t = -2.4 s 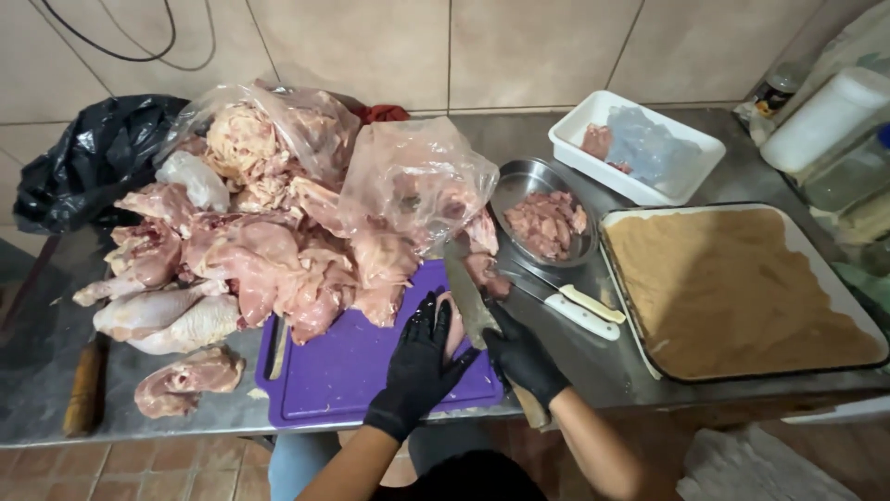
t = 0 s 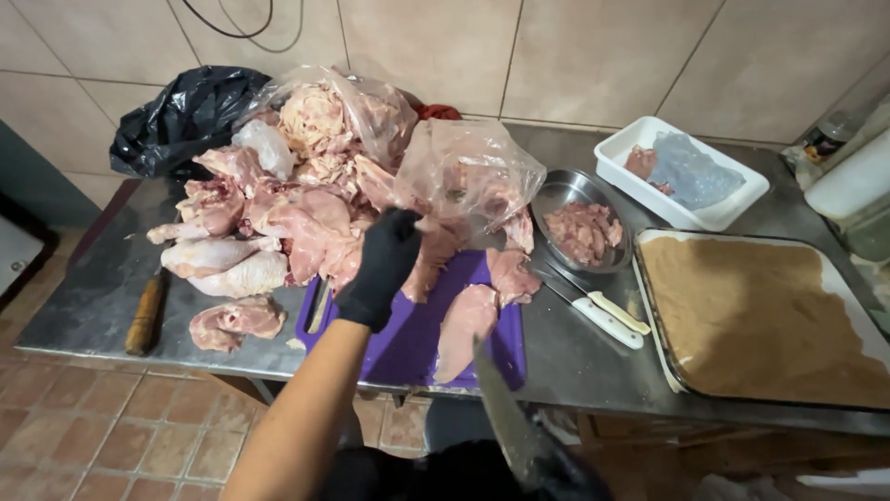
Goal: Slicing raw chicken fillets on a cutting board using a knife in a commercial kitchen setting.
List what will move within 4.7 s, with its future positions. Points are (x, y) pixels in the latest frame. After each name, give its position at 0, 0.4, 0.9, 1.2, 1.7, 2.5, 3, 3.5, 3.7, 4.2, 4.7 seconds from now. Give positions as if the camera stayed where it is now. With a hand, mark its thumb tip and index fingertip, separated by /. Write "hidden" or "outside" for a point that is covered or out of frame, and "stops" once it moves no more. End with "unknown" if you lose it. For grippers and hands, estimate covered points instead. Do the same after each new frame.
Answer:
large wooden-handled knife: (512, 424) (535, 361) (524, 348) (524, 349) (519, 351) (512, 432) (529, 425) (477, 350) (495, 404) (535, 388) (521, 334)
boneless chicken fillet: (466, 327) (488, 319) (486, 320) (485, 321) (487, 326) (489, 314) (475, 327) (479, 322) (479, 322) (479, 322) (486, 315)
thin chicken slice: hidden hidden hidden hidden hidden hidden (444, 329) (443, 335) (438, 333) (427, 244) (424, 248)
left hand: (415, 237)/(423, 221) (492, 320)/(494, 287) (501, 341)/(486, 300) (517, 357)/(489, 300) (517, 366)/(488, 302) (507, 333)/(489, 291) (436, 302)/(443, 290) (438, 311)/(444, 296) (425, 307)/(436, 292) (465, 298)/(473, 258) (492, 328)/(482, 290)
right hand: (540, 484)/(546, 444) (540, 371)/(543, 335) (523, 352)/(524, 324) (525, 357)/(526, 330) (518, 374)/(508, 327) (525, 450)/(519, 406) (545, 452)/(539, 408) (497, 362)/(470, 325) (518, 443)/(505, 383) (545, 402)/(545, 360) (517, 341)/(520, 310)

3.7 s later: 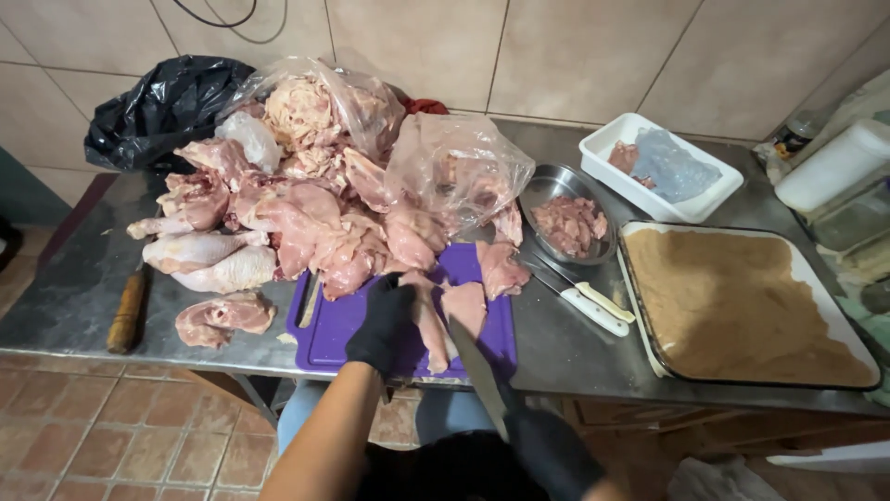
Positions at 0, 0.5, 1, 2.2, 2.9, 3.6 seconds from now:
large wooden-handled knife: (485, 387) (523, 370) (509, 319) (503, 334) (507, 368) (504, 414)
thin chicken slice: (428, 320) (416, 232) stops
left hand: (415, 294)/(426, 279) (454, 285)/(461, 245) (481, 314)/(470, 277) (483, 318)/(472, 285) (479, 314)/(473, 280) (485, 302)/(474, 288)
right hand: (508, 422)/(495, 366) (533, 383)/(532, 344) (506, 325)/(508, 296) (505, 334)/(501, 305) (515, 376)/(505, 331) (514, 426)/(508, 385)

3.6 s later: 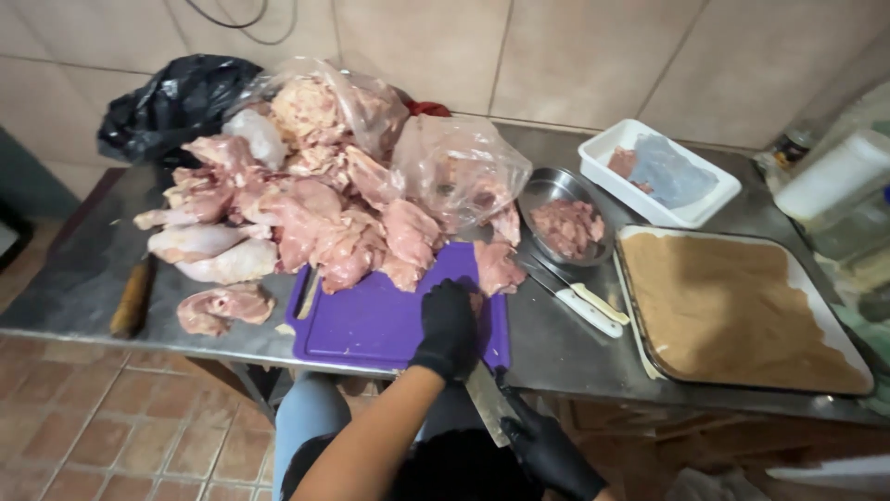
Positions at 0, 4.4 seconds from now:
large wooden-handled knife: (494, 411) (322, 404)
boneless chicken fillet: (471, 303) (406, 227)
left hand: (478, 300)/(468, 286) (191, 339)/(184, 321)
right hand: (503, 422)/(499, 382) (345, 455)/(351, 405)

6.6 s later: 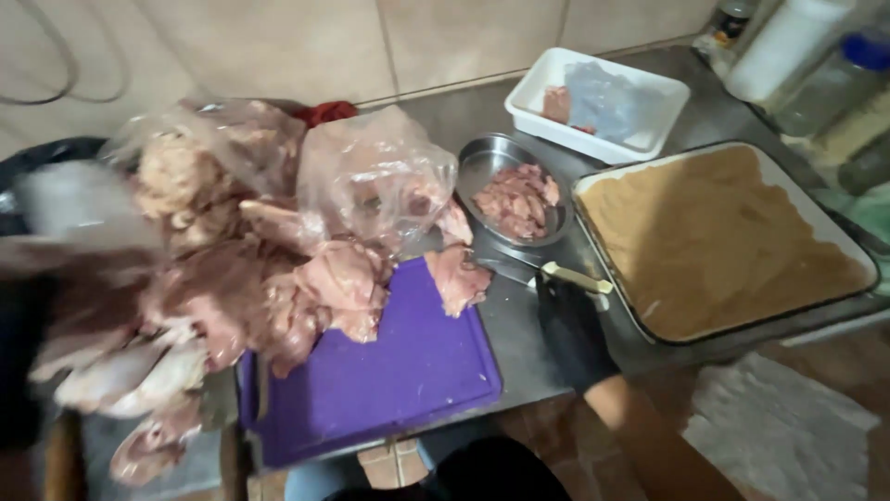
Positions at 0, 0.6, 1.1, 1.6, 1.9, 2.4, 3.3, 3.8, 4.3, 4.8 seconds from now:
white-handled knife: (540, 284) (561, 305) (578, 297) (246, 229) (271, 198) (508, 312) (488, 353) (446, 376) (478, 365) (541, 252)
bone-in chicken carcass piece: (56, 269) (10, 314) (5, 315) outside outside (381, 342) (418, 329) (402, 353) stops
small translucent white plastic bag: (113, 221) (96, 232) (98, 242) (182, 237) (137, 286) stops
right hand: (549, 309)/(539, 281) (549, 349)/(551, 327) (425, 285)/(433, 270) (263, 206)/(283, 203) (246, 218)/(258, 204) (517, 347)/(500, 310) (497, 372)/(466, 346) (448, 388)/(444, 367) (478, 370)/(450, 349) (536, 270)/(536, 257)

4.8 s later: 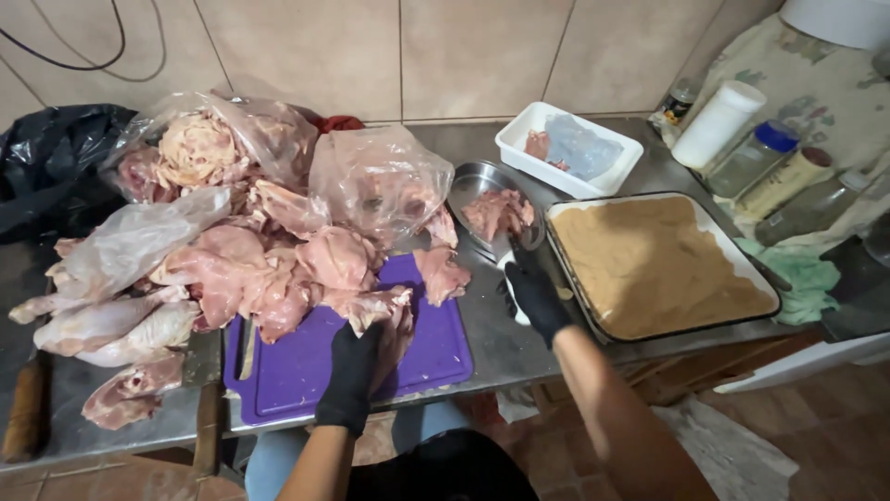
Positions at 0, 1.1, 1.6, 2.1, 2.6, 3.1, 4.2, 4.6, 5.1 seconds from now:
white-handled knife: (506, 262) (433, 331) (418, 366) (410, 376) (396, 391) (499, 271) (498, 353) (470, 365) (449, 373)
bone-in chicken carcass piece: (385, 320) (384, 328) (382, 329) (379, 321) (369, 330) (371, 346) (400, 346) (416, 329) (406, 329)
left hand: (382, 318)/(382, 324) (379, 325)/(374, 334) (354, 296)/(394, 295) (335, 300)/(374, 316) (312, 314)/(362, 305) (333, 337)/(354, 348) (419, 295)/(407, 317) (423, 357)/(413, 326) (409, 359)/(399, 336)
right hand: (501, 266)/(502, 259) (466, 373)/(430, 333) (446, 390)/(411, 356) (420, 388)/(396, 356) (412, 409)/(390, 379) (496, 286)/(496, 259) (503, 367)/(500, 330) (483, 384)/(477, 350) (470, 399)/(455, 358)

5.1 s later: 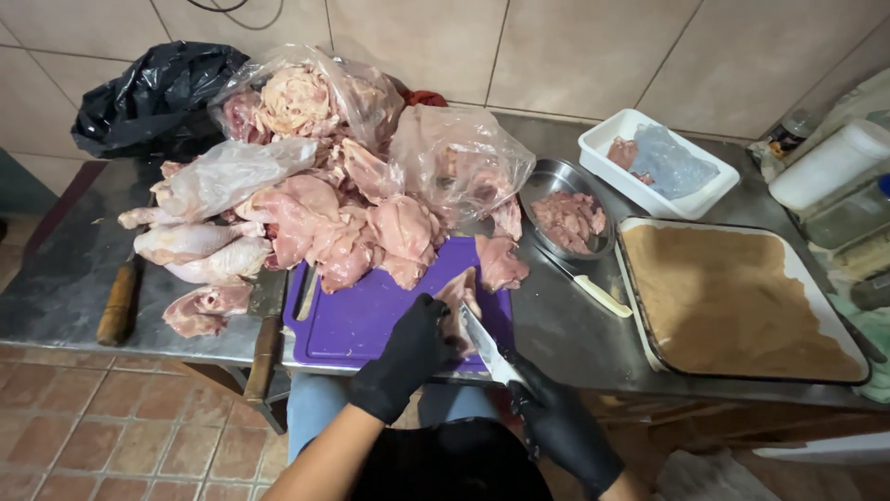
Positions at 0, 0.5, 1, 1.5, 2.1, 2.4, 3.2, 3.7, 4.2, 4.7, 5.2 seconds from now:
white-handled knife: (496, 362) (490, 361) (477, 359) (462, 366) (463, 369) (450, 362) (538, 380) (509, 358) (497, 349) (482, 351) (484, 337)
bone-in chicken carcass piece: (458, 310) (454, 300) (458, 305) (458, 306) (451, 323) (493, 306) (449, 300) (446, 306) (455, 302) (443, 307) (451, 301)
left hand: (455, 339)/(449, 315) (457, 345)/(456, 321) (458, 344)/(453, 327) (455, 334)/(451, 318) (450, 309)/(449, 305) (511, 302)/(510, 297) (454, 355)/(440, 283) (436, 318)/(421, 286) (444, 293)/(435, 279) (418, 296)/(416, 291) (434, 300)/(421, 291)
right hand: (513, 392)/(505, 349) (504, 381)/(491, 346) (490, 380)/(482, 348) (471, 380)/(468, 354) (473, 367)/(463, 373) (461, 377)/(468, 399) (543, 402)/(533, 393) (520, 382)/(519, 355) (503, 373)/(506, 343) (489, 376)/(491, 344) (489, 363)/(489, 330)

